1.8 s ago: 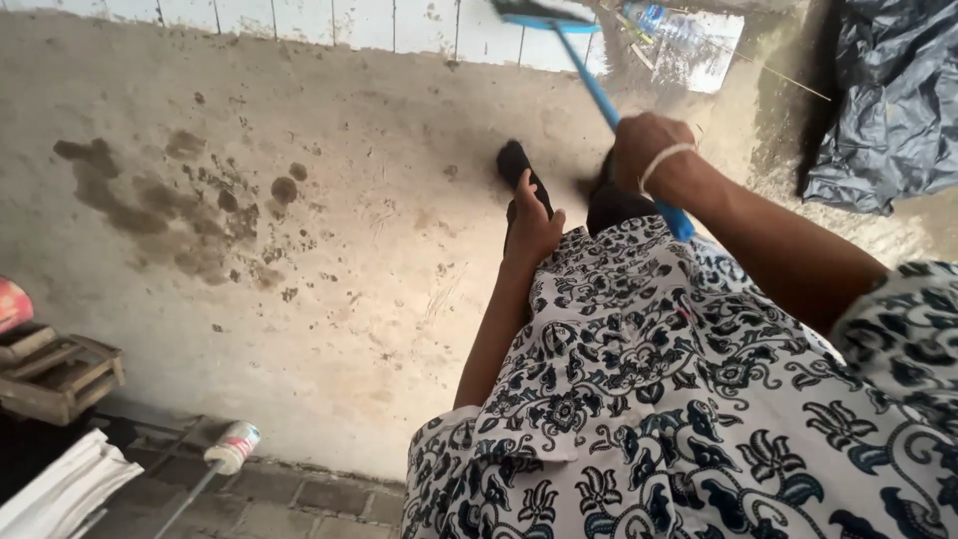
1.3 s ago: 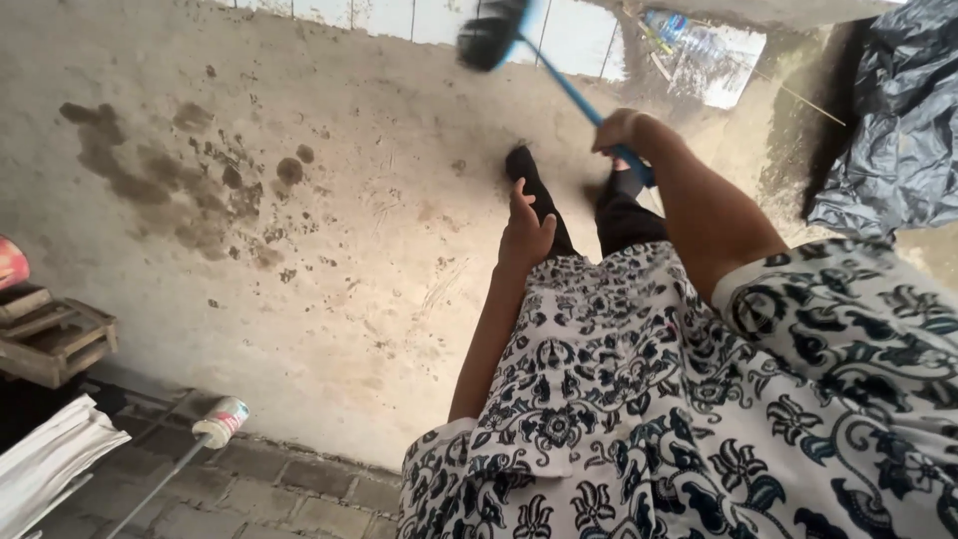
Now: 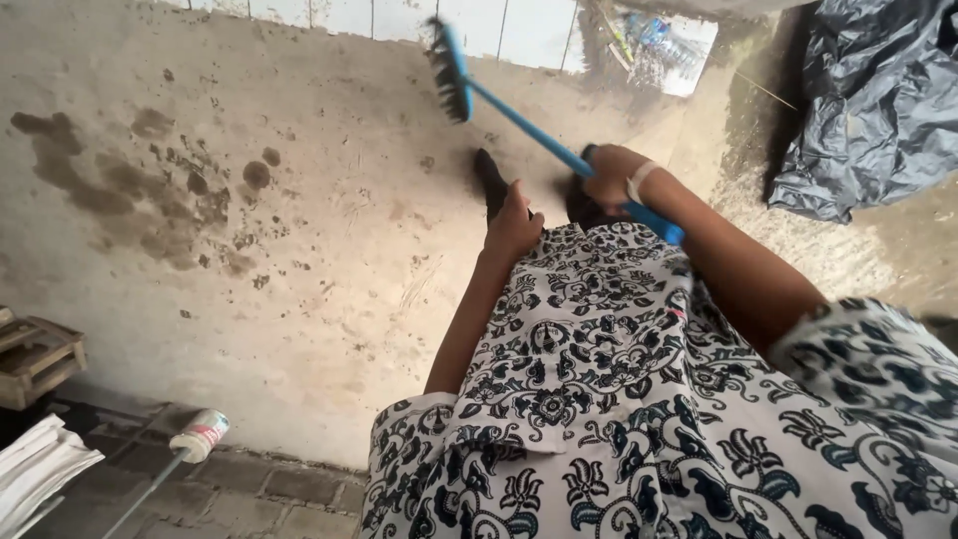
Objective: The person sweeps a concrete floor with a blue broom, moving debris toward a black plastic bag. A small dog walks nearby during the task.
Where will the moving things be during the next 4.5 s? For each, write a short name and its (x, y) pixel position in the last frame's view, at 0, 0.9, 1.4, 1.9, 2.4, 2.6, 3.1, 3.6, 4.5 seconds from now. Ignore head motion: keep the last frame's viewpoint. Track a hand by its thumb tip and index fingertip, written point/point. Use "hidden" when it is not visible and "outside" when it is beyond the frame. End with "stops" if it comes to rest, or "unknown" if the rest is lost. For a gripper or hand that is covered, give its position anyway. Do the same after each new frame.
blue broom: (533, 130) (570, 159) (676, 159) (685, 135) (656, 171) (728, 151) (700, 170) (543, 100) (651, 77)
left hand: (540, 216)/(521, 180) (571, 212)/(558, 176) (581, 228)/(568, 196) (649, 196)/(662, 173) (673, 206)/(689, 185) (667, 204)/(681, 184) (650, 187)/(662, 170) (612, 131)/(630, 97) (562, 89)/(553, 58)
right hand: (588, 196)/(599, 195) (642, 229)/(654, 238) (704, 262)/(721, 273) (706, 201)/(712, 213) (718, 237)/(719, 225) (747, 229)/(752, 231) (729, 234)/(733, 236) (637, 170)/(649, 174) (677, 169)/(676, 172)

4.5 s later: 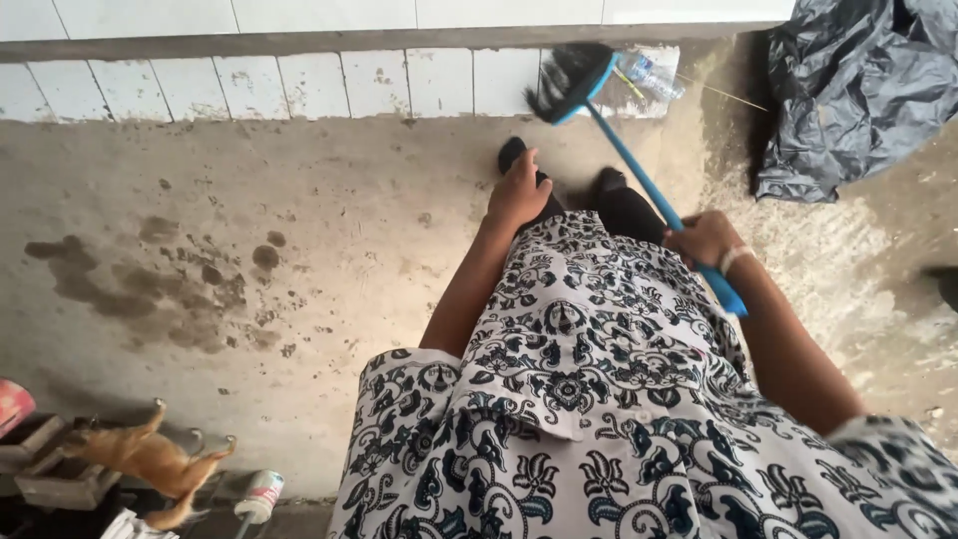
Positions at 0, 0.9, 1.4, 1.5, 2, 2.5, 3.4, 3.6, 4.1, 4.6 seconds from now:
blue broom: (629, 160) (691, 154) (702, 204) (673, 201) (617, 183) (499, 153) (620, 168) (676, 162) (704, 209) (690, 168)
clear plastic water bottle: (650, 73) (669, 83) (740, 114) (744, 113) (762, 126) (752, 125) stops
thin yellowish stick-like litter: hidden hidden (654, 97) (654, 97) (654, 97) (654, 97) (654, 97) (654, 97) (689, 81) (667, 97)
left hand: (548, 181)/(534, 151) (641, 248)/(627, 220) (645, 248)/(629, 223) (644, 247)/(627, 221) (593, 244)/(577, 221) (538, 228)/(526, 209) (571, 218)/(566, 196) (566, 215)/(560, 195) (602, 230)/(594, 209) (628, 232)/(618, 210)
right hand: (667, 242)/(667, 242) (717, 200)/(723, 203) (745, 282)/(746, 290) (719, 260)/(723, 274) (629, 256)/(630, 251) (554, 188)/(569, 190) (652, 220)/(661, 224) (698, 222)/(708, 226) (731, 288)/(740, 297) (703, 218)/(708, 227)

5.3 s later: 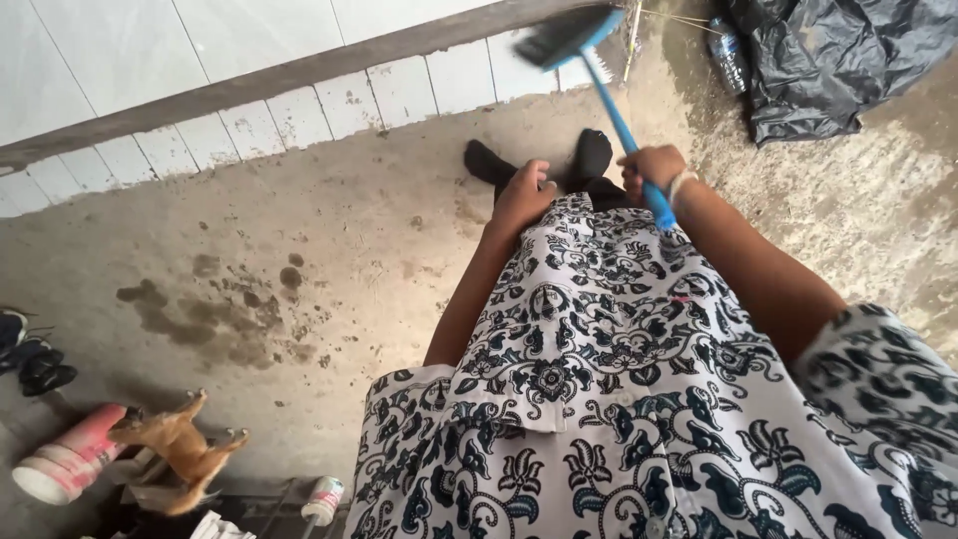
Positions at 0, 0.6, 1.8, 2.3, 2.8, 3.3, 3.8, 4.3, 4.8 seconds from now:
blue broom: (615, 117) (572, 139) (585, 168) (558, 188) (557, 171) (460, 221) (575, 178) (551, 208) (507, 252)
left hand: (554, 188)/(547, 168) (550, 199)/(542, 181) (532, 225)/(525, 205) (487, 247)/(483, 232) (464, 251)/(460, 235) (458, 258)/(455, 244) (446, 273)/(443, 259) (453, 254)/(449, 239) (469, 305)/(466, 298)
right hand: (625, 164)/(626, 173) (625, 185)/(631, 190) (604, 215)/(628, 213) (585, 221)/(589, 229) (587, 224)/(593, 218) (492, 281)/(512, 289) (592, 236)/(597, 235) (592, 250)/(597, 247) (550, 319)/(576, 310)

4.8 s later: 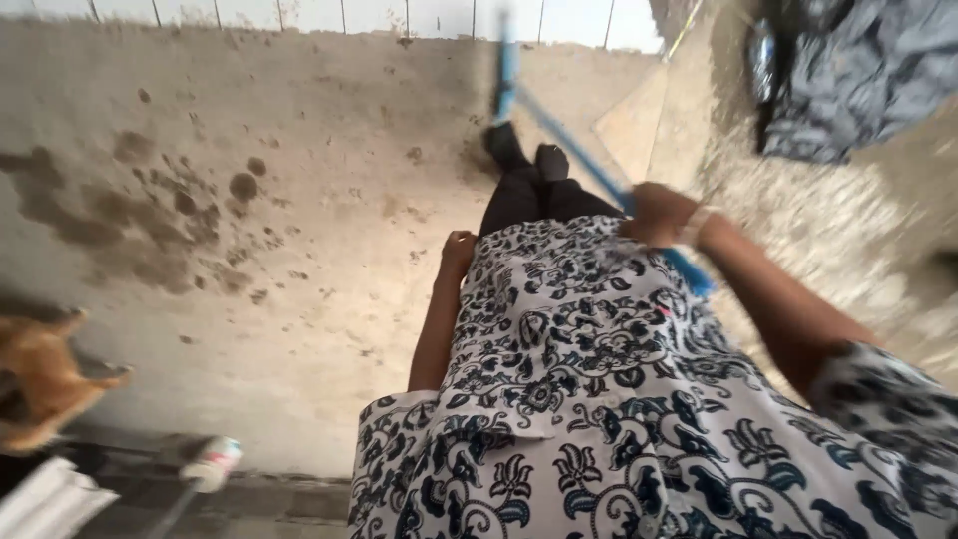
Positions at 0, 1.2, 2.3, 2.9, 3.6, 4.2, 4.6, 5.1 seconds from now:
blue broom: (576, 153) (330, 90) (84, 106) (53, 24) outside outside outside outside
left hand: (479, 236)/(472, 232) (312, 197)/(306, 186) (129, 144)/(110, 134) (135, 204)/(137, 209) outside outside outside outside
right hand: (612, 234)/(636, 234) (401, 143)/(425, 126) (117, 67)/(124, 59) outside outside outside outside outside

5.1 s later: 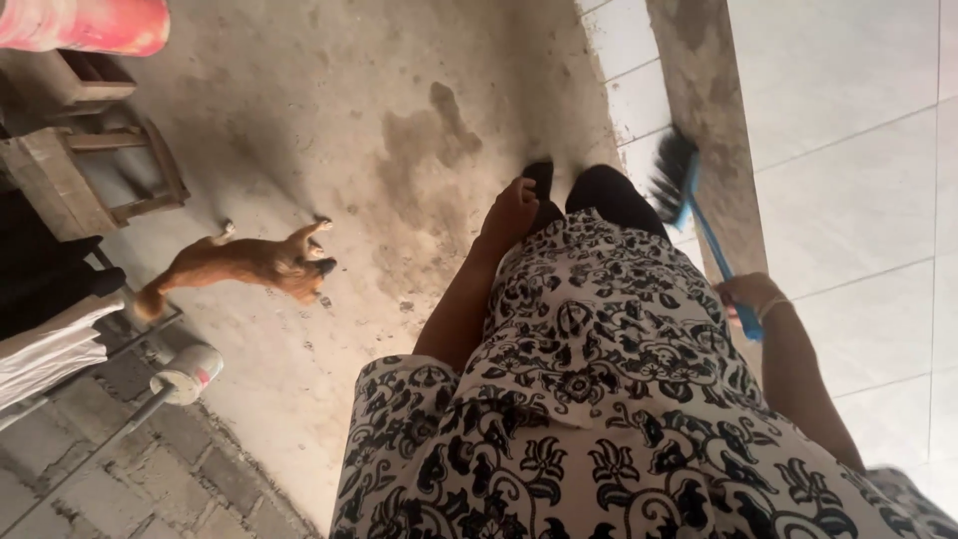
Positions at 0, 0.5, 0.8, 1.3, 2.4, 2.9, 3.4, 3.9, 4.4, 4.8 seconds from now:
blue broom: (709, 237) outside outside outside outside outside (598, 8) (616, 27) (625, 96) (611, 87)
left hand: (534, 201)/(534, 185) (517, 92)/(519, 82) outside outside outside outside outside outside outside (558, 21)/(567, 29)
right hand: (717, 289)/(717, 293) (620, 29)/(643, 37) outside outside outside outside (552, 72)/(546, 89) (592, 95)/(593, 106) (574, 147)/(563, 155) (581, 141)/(578, 150)

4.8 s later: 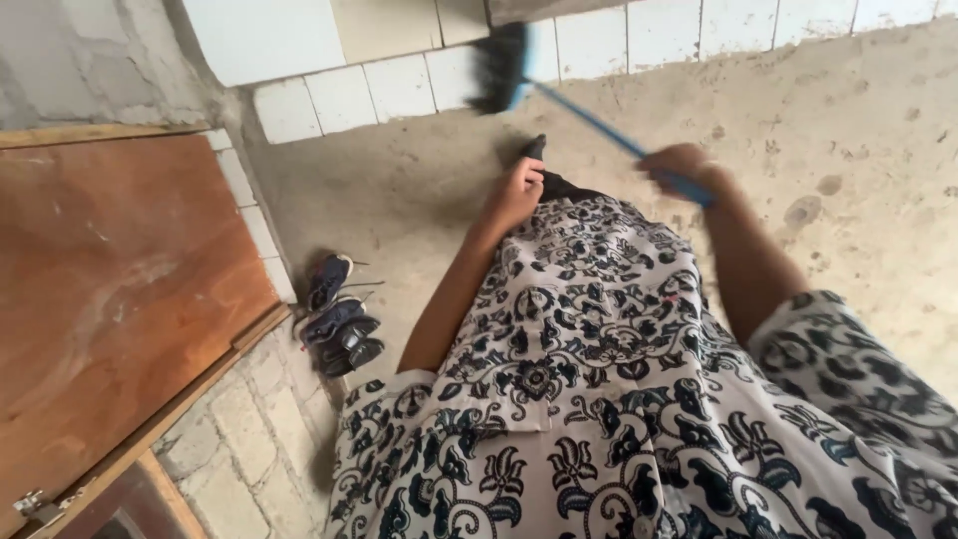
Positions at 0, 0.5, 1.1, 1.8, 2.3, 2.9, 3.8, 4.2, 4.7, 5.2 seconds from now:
blue broom: (596, 124) (773, 142) (637, 200) (790, 185) outside (832, 102) (925, 89) outside outside outside
left hand: (534, 180)/(539, 167) (556, 221)/(556, 204) (628, 246)/(628, 218) (770, 219)/(761, 197) (800, 201)/(795, 183) (775, 169)/(768, 159) (926, 102)/(907, 90) outside outside outside
right hand: (637, 166)/(643, 170) (777, 197)/(784, 206) (696, 238)/(698, 242) (868, 250)/(859, 235) outside (879, 139)/(887, 150) outside outside outside outside

